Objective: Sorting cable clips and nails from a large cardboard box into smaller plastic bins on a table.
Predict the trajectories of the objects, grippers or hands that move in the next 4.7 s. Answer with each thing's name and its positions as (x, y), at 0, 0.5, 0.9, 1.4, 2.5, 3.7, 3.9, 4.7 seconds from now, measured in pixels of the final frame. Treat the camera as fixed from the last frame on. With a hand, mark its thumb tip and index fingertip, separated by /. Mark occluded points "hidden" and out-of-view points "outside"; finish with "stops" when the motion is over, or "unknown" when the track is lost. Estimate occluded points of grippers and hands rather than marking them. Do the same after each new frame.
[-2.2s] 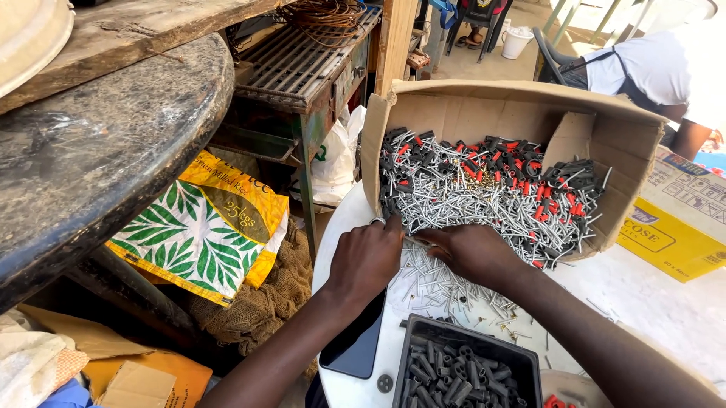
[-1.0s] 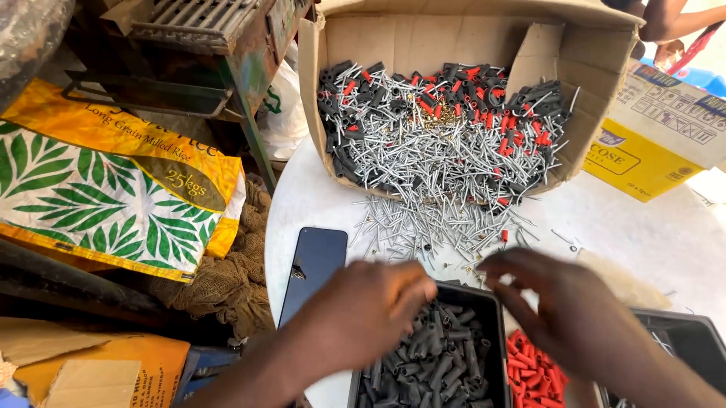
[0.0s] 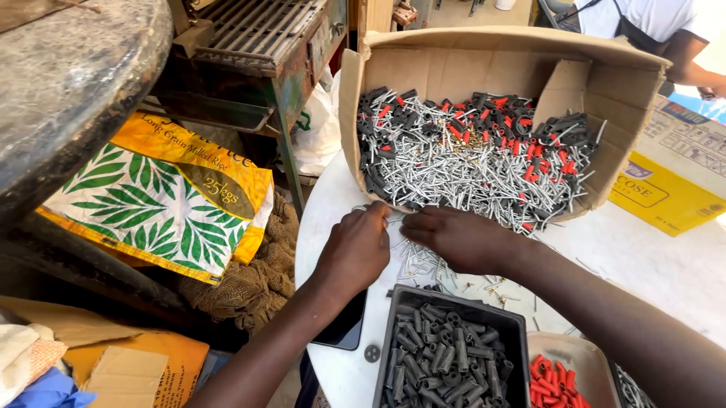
bunch of silver nails: hidden (394, 234) (437, 227) (456, 232) (425, 233) (455, 247) (513, 278) (712, 388)
left hand: (379, 230)/(389, 218) (380, 230)/(392, 235) (435, 224)/(443, 212) (451, 175)/(485, 194) (427, 198)/(448, 214) (467, 221)/(483, 228) (539, 272)/(551, 270) (701, 338)/(717, 361)
right hand: (442, 243)/(413, 236) (439, 239)/(429, 229) (485, 211)/(482, 201) (467, 223)/(454, 216) (486, 255)/(481, 237) (531, 226)/(526, 232) (598, 262)/(596, 272) outside

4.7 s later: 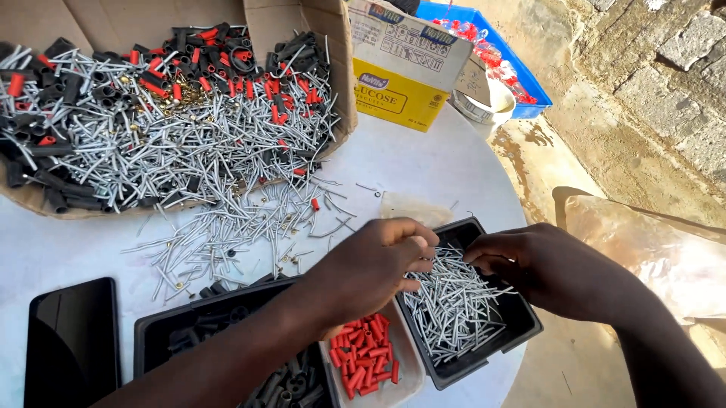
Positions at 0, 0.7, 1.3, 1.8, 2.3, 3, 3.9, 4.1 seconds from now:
bunch of silver nails: hidden hidden hidden (193, 208) (191, 219) (135, 232) (153, 219) (156, 220)
left hand: (418, 239)/(439, 249) (165, 243)/(173, 216) (179, 256)/(180, 229) (158, 184)/(203, 190) (165, 170)/(208, 191) (119, 191)/(148, 204) (135, 205)/(165, 195) (134, 207)/(163, 197)
right hand: (488, 270)/(469, 271) (238, 241)/(222, 200) (240, 225)/(232, 211) (215, 189)/(209, 176) (170, 181)/(151, 186) (245, 213)/(239, 201) (230, 218)/(234, 211) (239, 213)/(243, 205)

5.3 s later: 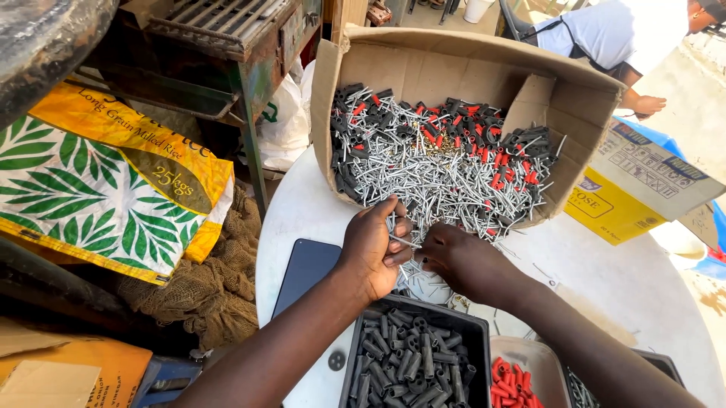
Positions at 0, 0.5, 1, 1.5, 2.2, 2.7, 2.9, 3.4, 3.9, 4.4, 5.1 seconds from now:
bunch of silver nails: (397, 232) (388, 199) hidden hidden (619, 321) outside outside hidden hidden hidden hidden
left hand: (396, 194)/(404, 211) (409, 189)/(404, 214) (379, 259)/(387, 243) (397, 247)/(387, 251) (622, 316)/(602, 335) (656, 406)/(636, 405) (673, 393)/(664, 374) (473, 225)/(479, 229) (390, 277)/(394, 254) (382, 261)/(399, 261) (434, 210)/(449, 225)
right hand: (426, 266)/(425, 260) (423, 277)/(427, 270) (445, 256)/(447, 255) (454, 249)/(456, 249) (623, 315)/(621, 325) outside outside (601, 351)/(592, 340) (454, 304)/(449, 273) (454, 290)/(451, 290) (453, 228)/(448, 221)

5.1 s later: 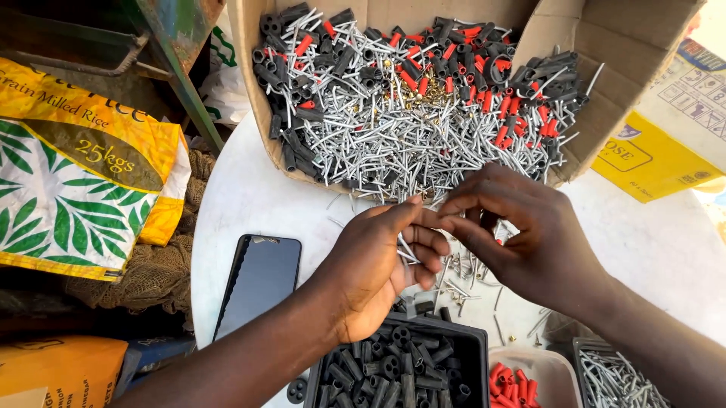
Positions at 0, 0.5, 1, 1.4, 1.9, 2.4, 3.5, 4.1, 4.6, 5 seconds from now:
bunch of silver nails: (406, 248) (396, 207) (405, 218) (413, 226) (376, 224) (373, 190) hidden (375, 226) (389, 223) (375, 217)
few silver nails: hidden (458, 267) (480, 262) (458, 224) (449, 223) (416, 250) (508, 225) (427, 274) (523, 218) (532, 204)
left hand: (418, 201)/(439, 222) (417, 224)/(405, 233) (377, 260)/(391, 268) (412, 233)/(407, 251) (394, 213)/(399, 218) (387, 190)/(390, 224) (413, 272)/(403, 272) (408, 243)/(391, 244) (402, 234)/(379, 241) (400, 238)/(382, 235)
right hand: (444, 233)/(437, 220) (453, 286)/(453, 284) (459, 265)/(451, 258) (468, 244)/(445, 255) (433, 243)/(429, 254) (410, 258)/(413, 252) (478, 218)/(470, 243) (440, 273)/(422, 248) (513, 215)/(506, 224) (515, 209)/(490, 205)

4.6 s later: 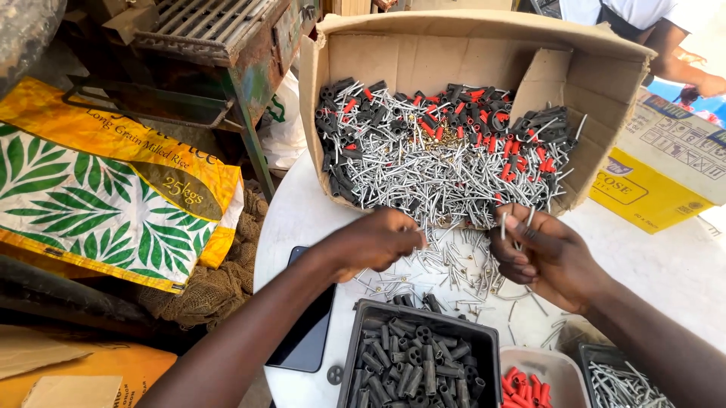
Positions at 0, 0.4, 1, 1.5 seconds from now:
bunch of silver nails: (411, 231) (399, 229) (520, 302) (667, 390)
few silver nails: (515, 224) (519, 213) (572, 229) outside
left hand: (421, 240)/(403, 245) (419, 245)/(405, 244) (410, 235)/(412, 225) (661, 386)/(633, 364)
right hand: (506, 222)/(503, 230) (506, 216)/(489, 215) (555, 233)/(541, 240) outside/(652, 407)

